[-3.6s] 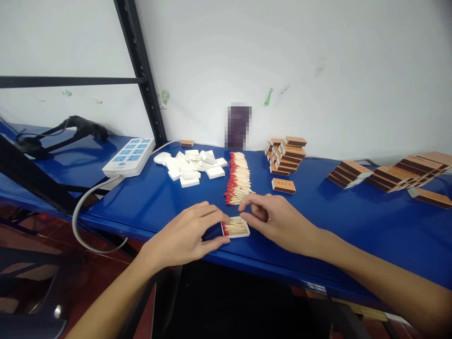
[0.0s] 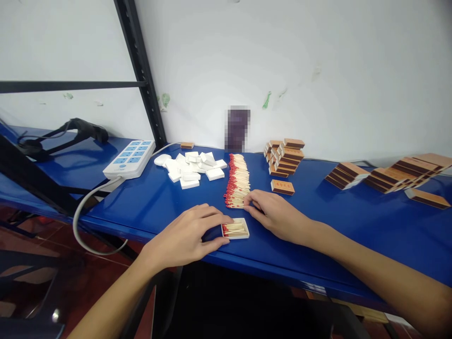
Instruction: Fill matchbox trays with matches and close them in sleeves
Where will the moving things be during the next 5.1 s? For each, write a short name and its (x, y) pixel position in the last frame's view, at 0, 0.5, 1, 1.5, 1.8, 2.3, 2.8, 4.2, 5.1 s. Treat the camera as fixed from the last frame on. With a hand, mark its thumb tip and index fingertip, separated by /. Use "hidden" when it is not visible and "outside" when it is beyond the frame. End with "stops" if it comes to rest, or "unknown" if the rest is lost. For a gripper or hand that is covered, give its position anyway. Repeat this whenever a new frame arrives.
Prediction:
small bunch of red-tipped matches: (238, 205) (232, 224) hidden hidden hidden hidden hidden hidden hidden
small bunch of red-tipped matches: hidden hidden hidden hidden hidden hidden hidden (236, 207) (234, 223)
right hand: (246, 206)/(247, 210) (242, 230)/(246, 235) (241, 213)/(244, 222) (245, 208)/(244, 213) (246, 208)/(245, 212) (247, 209)/(245, 213) (247, 210)/(250, 216) (245, 207)/(245, 211) (242, 218)/(245, 225)

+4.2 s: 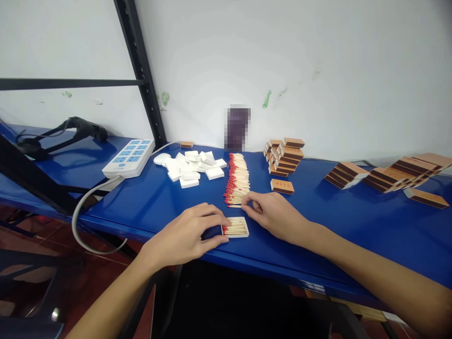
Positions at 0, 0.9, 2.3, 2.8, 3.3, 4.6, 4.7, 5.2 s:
small bunch of red-tipped matches: (235, 206) (234, 222) hidden hidden hidden hidden hidden hidden
right hand: (244, 206)/(245, 210) (241, 217)/(244, 224) (246, 206)/(243, 205) (247, 207)/(247, 210) (249, 210)/(249, 215) (251, 211)/(251, 214) (247, 216)/(249, 221) (245, 206)/(245, 210)

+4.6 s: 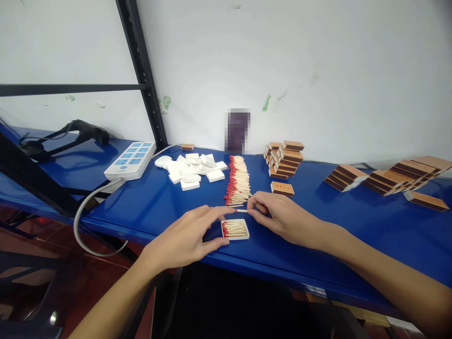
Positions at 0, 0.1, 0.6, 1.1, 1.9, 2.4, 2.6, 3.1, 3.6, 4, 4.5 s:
small bunch of red-tipped matches: hidden hidden hidden (235, 205) (234, 209) (237, 211) (239, 214) (240, 217) (237, 218) (239, 211) hidden
left hand: (227, 241)/(236, 212) (227, 242)/(235, 209) (228, 242)/(235, 229) (229, 242)/(236, 225) (229, 242)/(236, 226) (228, 241)/(236, 220) (228, 242)/(231, 215) (227, 242)/(232, 216) (227, 242)/(233, 214) (226, 242)/(234, 209) (227, 241)/(233, 234)
right hand: (251, 213)/(252, 216) (247, 219)/(250, 223) (246, 209)/(246, 212) (244, 206)/(241, 209) (245, 209)/(245, 213) (248, 208)/(249, 214) (248, 211)/(249, 215) (252, 216)/(256, 222) (247, 217)/(249, 223) (247, 217)/(250, 220) (246, 211)/(244, 214)

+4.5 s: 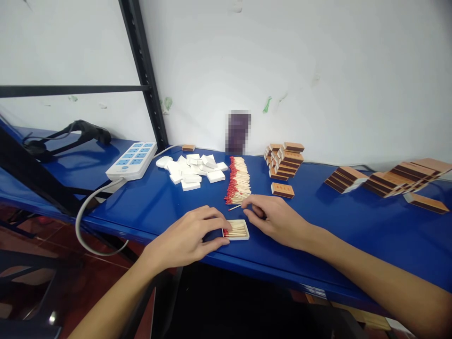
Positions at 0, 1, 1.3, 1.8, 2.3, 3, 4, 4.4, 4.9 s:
small bunch of red-tipped matches: hidden hidden hidden hidden hidden hidden (238, 213) (238, 211) (235, 222)
left hand: (227, 241)/(233, 234) (228, 240)/(231, 228) (228, 241)/(231, 228) (228, 241)/(232, 227) (227, 241)/(228, 225) (228, 241)/(234, 224) (227, 241)/(234, 224) (228, 241)/(234, 222) (229, 242)/(234, 230)
right hand: (247, 212)/(245, 214) (245, 209)/(240, 212) (244, 209)/(238, 209) (243, 211)/(241, 213) (248, 214)/(251, 223) (248, 211)/(243, 211) (245, 214)/(243, 218) (245, 210)/(244, 216) (242, 220)/(243, 225)

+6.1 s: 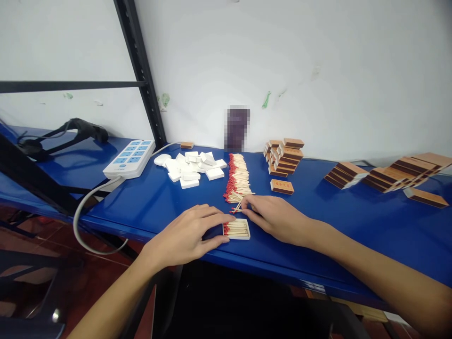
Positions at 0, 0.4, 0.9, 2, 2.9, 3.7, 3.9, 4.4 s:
small bunch of red-tipped matches: (237, 210) (233, 221) (233, 225) hidden hidden hidden hidden hidden
left hand: (228, 239)/(237, 222) (227, 239)/(227, 221) (228, 239)/(238, 225) (227, 240)/(235, 220) (229, 239)/(237, 220) (227, 237)/(240, 215) (227, 238)/(237, 210) (226, 239)/(233, 214)
right hand: (245, 209)/(245, 214) (241, 224)/(243, 228) (240, 223)/(243, 228) (238, 215)/(239, 223) (246, 208)/(239, 209) (246, 212)/(249, 217) (250, 214)/(253, 219) (254, 214)/(257, 218)

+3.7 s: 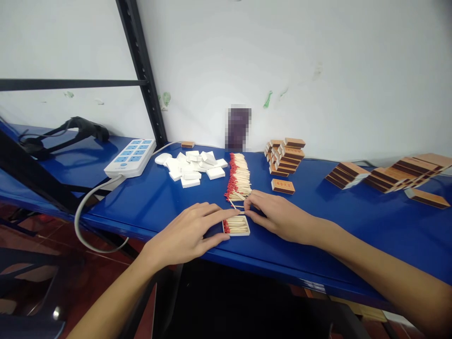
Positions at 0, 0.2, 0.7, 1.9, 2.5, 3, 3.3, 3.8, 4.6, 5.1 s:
red-tipped match: (232, 204) (232, 204) (232, 204) (232, 204) (232, 205) (234, 206) (239, 206) (241, 213) hidden hidden
left hand: (228, 236)/(241, 214) (229, 237)/(239, 209) (227, 238)/(235, 213) (228, 238)/(236, 225) (229, 237)/(236, 224) (230, 238)/(235, 224) (229, 238)/(235, 224) (229, 237)/(234, 220) (230, 237)/(236, 230) (229, 237)/(234, 222)
right hand: (247, 211)/(250, 216) (251, 213)/(254, 218) (255, 213)/(258, 217) (238, 207)/(241, 211) (244, 208)/(243, 213) (242, 210)/(245, 216) (248, 207)/(249, 207) (251, 212)/(253, 218) (243, 208)/(245, 213) (241, 209)/(242, 214)

